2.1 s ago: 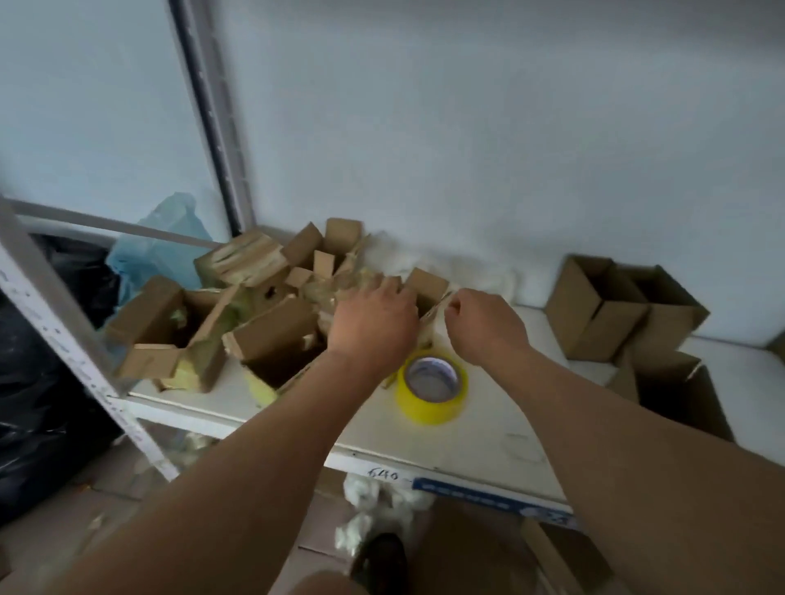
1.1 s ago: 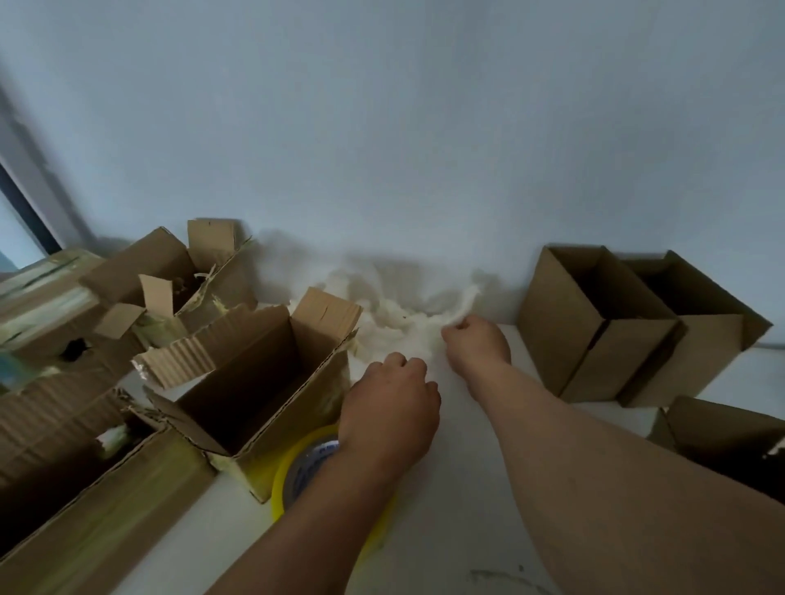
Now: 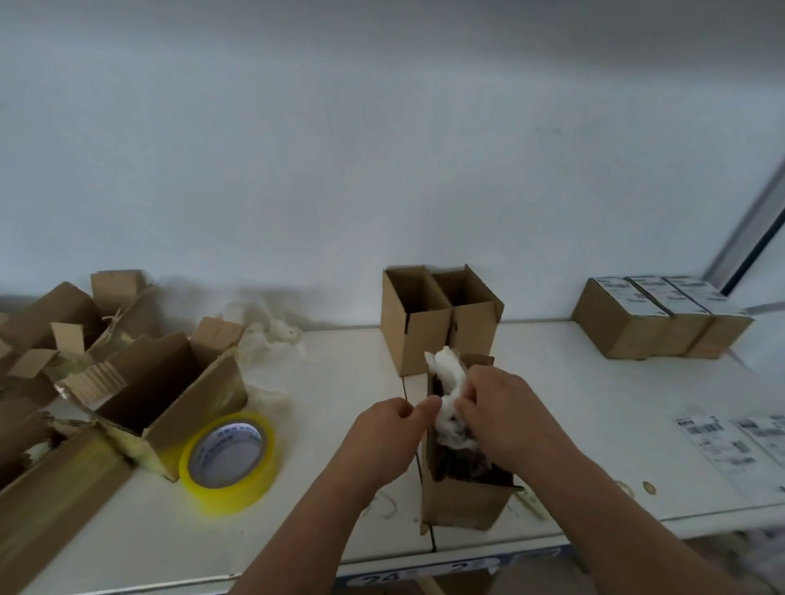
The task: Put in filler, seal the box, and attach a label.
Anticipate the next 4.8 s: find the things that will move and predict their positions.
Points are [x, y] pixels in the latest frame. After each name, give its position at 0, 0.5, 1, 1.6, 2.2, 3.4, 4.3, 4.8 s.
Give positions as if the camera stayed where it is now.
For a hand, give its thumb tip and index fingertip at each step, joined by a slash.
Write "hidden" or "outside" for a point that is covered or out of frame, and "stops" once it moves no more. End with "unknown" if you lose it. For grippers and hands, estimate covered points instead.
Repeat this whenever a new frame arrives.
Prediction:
large white filler wad: [449, 395] [428, 417] [439, 450] [416, 450] [359, 443] stops
small white filler wad: [267, 404] [267, 404] [267, 404] [267, 404] [267, 404] hidden [340, 325] hidden
small brown cardboard box: [464, 464] [459, 457] [457, 461] [440, 457] [381, 451] [344, 445] [404, 449] [401, 455]
left hand: [433, 389]/[426, 427] [400, 406]/[417, 430] [400, 406]/[416, 428] [379, 405]/[393, 427] [312, 404]/[327, 424] [233, 356]/[233, 355] [366, 398]/[358, 430] [343, 467]/[346, 413]
right hand: [457, 390]/[465, 395] [438, 414]/[436, 414] [452, 439]/[432, 440] [410, 450]/[406, 433] [341, 400]/[339, 397] [271, 412]/[273, 392] [341, 320]/[347, 292] [393, 403]/[396, 402]

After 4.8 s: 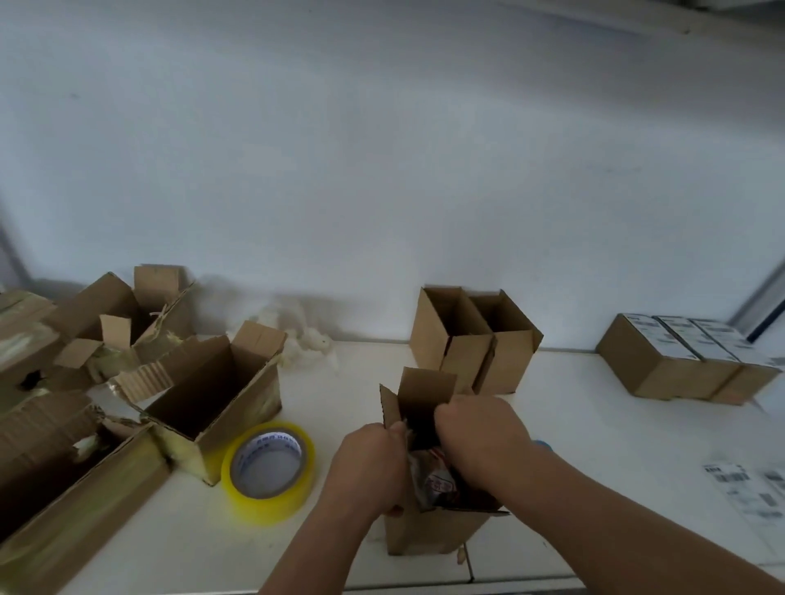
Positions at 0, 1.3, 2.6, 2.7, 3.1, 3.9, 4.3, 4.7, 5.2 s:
small brown cardboard box: [435, 478] [427, 476] [435, 485] [434, 485] [433, 487] [424, 489] [425, 485] [425, 492] [436, 507]
yellow tape roll: [269, 470] [269, 470] [269, 470] [269, 470] [269, 470] [269, 470] [269, 470] [269, 459] [334, 429]
left hand: [390, 489]/[391, 433] [396, 449]/[386, 450] [421, 477]/[415, 404] [421, 479]/[432, 415] [424, 437]/[441, 430] [407, 455]/[396, 428] [409, 449]/[395, 427] [330, 465]/[303, 458] [353, 448]/[343, 454]
right hand: [442, 428]/[443, 427] [429, 481]/[424, 463] [464, 396]/[439, 395] [454, 394]/[433, 391] [465, 391]/[460, 361] [433, 427]/[441, 402] [431, 426]/[447, 401] [445, 410]/[458, 399] [485, 408]/[473, 418]

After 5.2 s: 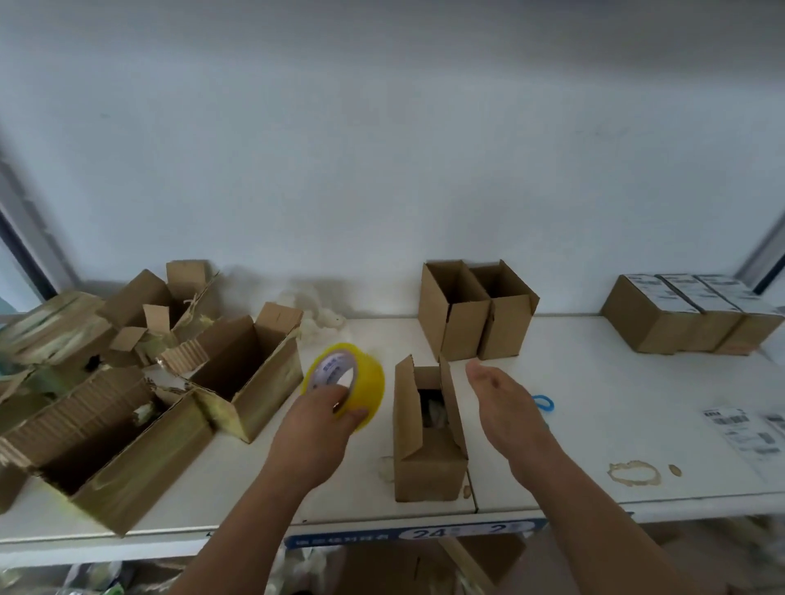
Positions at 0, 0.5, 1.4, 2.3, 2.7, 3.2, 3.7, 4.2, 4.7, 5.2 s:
small brown cardboard box: [429, 436] [429, 436] [440, 452] [446, 464] [446, 464] [450, 461] [480, 468] [478, 458] [458, 451] [454, 453]
yellow tape roll: [345, 384] [443, 335] [464, 400] [457, 418] [442, 388] [436, 373] [484, 404] [500, 424] [487, 424] [487, 423]
left hand: [362, 400]/[355, 407] [439, 358]/[445, 344] [401, 378]/[407, 374] [393, 348]/[399, 357] [379, 352]/[386, 350] [384, 349]/[393, 344] [424, 348]/[431, 348] [426, 354]/[434, 356] [423, 357]/[424, 370] [428, 395]/[429, 400]
right hand: [475, 359]/[467, 371] [461, 348]/[444, 344] [473, 343]/[466, 365] [444, 359]/[451, 381] [433, 345]/[440, 357] [439, 335]/[442, 350] [495, 350]/[486, 364] [497, 371]/[495, 389] [473, 367]/[478, 391] [474, 365]/[478, 391]

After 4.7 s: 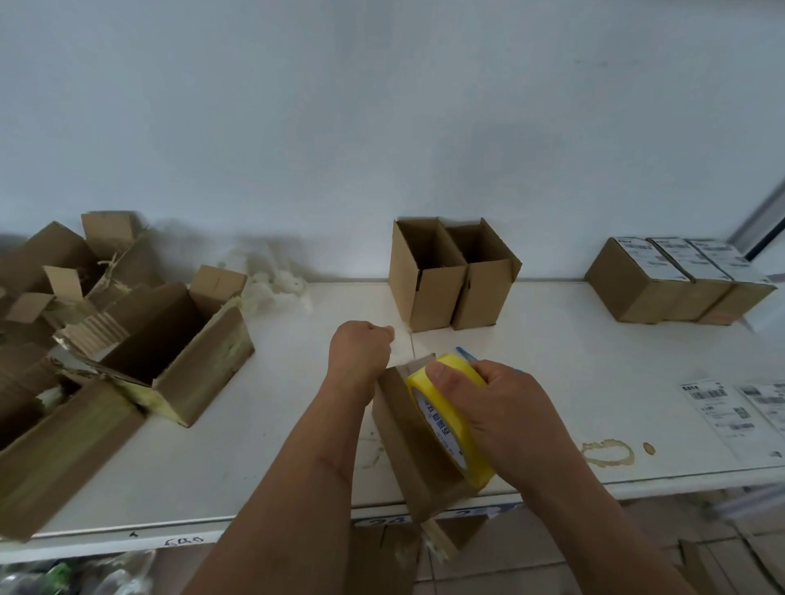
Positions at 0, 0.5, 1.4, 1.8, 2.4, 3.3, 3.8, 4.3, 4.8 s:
small brown cardboard box: [420, 442] [417, 441] [428, 457] [431, 443] [436, 444] [436, 431] [429, 426] [403, 399] [397, 388]
yellow tape roll: [453, 420] [453, 418] [477, 445] [528, 541] [521, 552] [485, 565] [471, 573] [409, 531] [413, 524]
left hand: [388, 330]/[389, 345] [392, 372]/[394, 378] [448, 358]/[425, 364] [449, 356]/[422, 368] [459, 360]/[424, 347] [465, 405]/[423, 359] [465, 470]/[418, 366] [432, 442]/[403, 358] [426, 413]/[399, 339]
right hand: [438, 352]/[446, 377] [440, 351]/[445, 376] [465, 387]/[475, 418] [498, 456]/[508, 495] [498, 477]/[500, 503] [468, 507]/[475, 538] [453, 519]/[447, 533] [399, 500]/[394, 492] [398, 480]/[396, 489]

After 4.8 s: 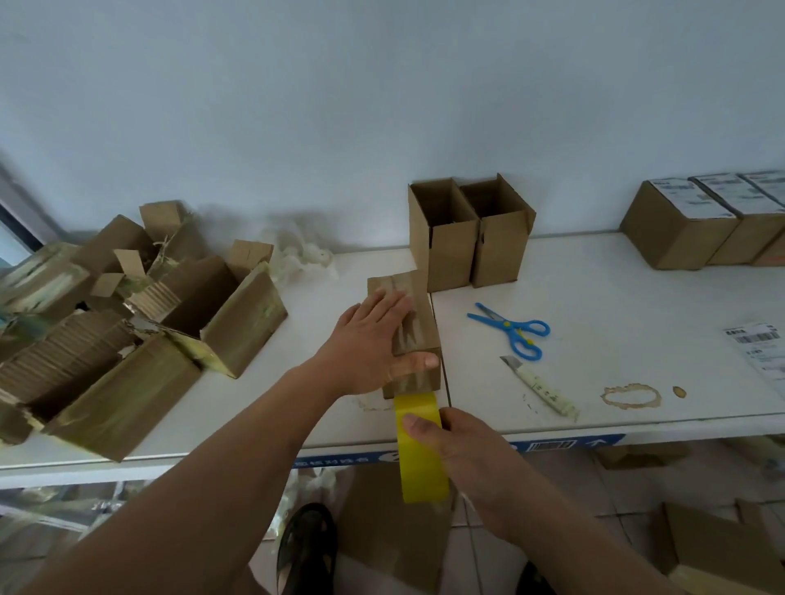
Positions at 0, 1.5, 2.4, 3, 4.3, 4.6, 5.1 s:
yellow tape roll: [421, 448] [431, 443] [421, 439] [415, 448] [360, 436] [366, 434] [368, 432]
pale utility knife: [540, 388] [475, 370] [477, 372] hidden [483, 388] stops
left hand: [433, 354]/[409, 291] [415, 387]/[415, 389] [407, 376]/[408, 380] [407, 386]/[411, 388] [345, 363]/[356, 375] [349, 367]/[361, 370] [351, 366]/[342, 332]
right hand: [405, 408]/[407, 420] [475, 362]/[462, 363] [487, 365]/[480, 353] [395, 356]/[395, 323] [360, 370]/[368, 348] [362, 384]/[373, 361] [377, 367]/[367, 376]

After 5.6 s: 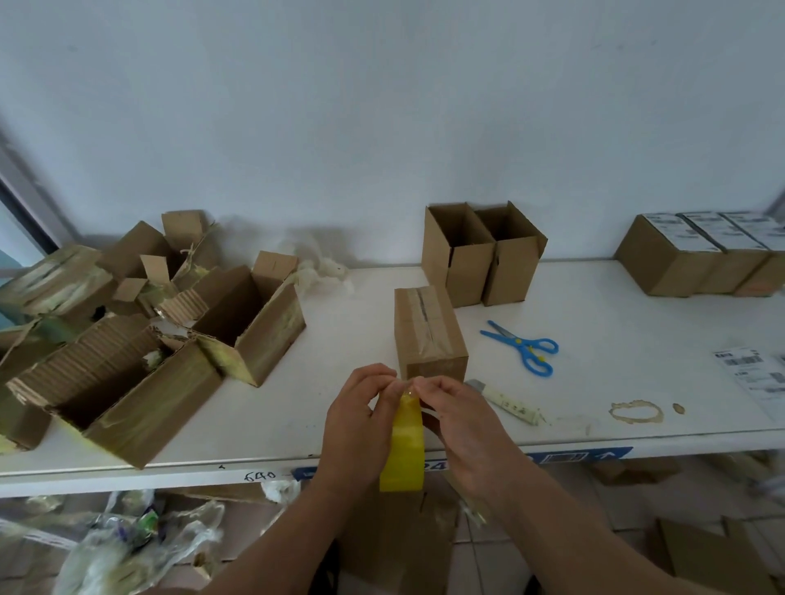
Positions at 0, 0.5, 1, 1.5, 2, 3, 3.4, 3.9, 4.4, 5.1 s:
small brown cardboard box: [429, 335] [429, 335] [429, 335] [428, 338] [430, 346] [449, 396] [435, 356] stops
yellow tape roll: [404, 442] [407, 439] [391, 420] [331, 385] stops
white shipping label: [754, 380] [754, 380] [754, 380] [754, 380] [754, 380] [754, 380] [754, 380] [741, 371] [720, 385] [522, 353]
left hand: [396, 379]/[402, 378] [388, 367]/[390, 374] [397, 372]/[380, 355] [366, 324]/[363, 312] [448, 313]/[410, 282] [489, 320]/[486, 300] [654, 371]/[642, 359] [725, 366]/[704, 361] [700, 370]/[676, 363] [488, 380]/[482, 378]
right hand: [416, 376]/[404, 386] [410, 379]/[405, 382] [434, 357]/[434, 348] [418, 369]/[450, 308] [417, 373]/[449, 320] [514, 358]/[511, 356] [660, 375]/[656, 371] [748, 364]/[779, 365] [774, 366]/[764, 376] [567, 330]/[562, 333]

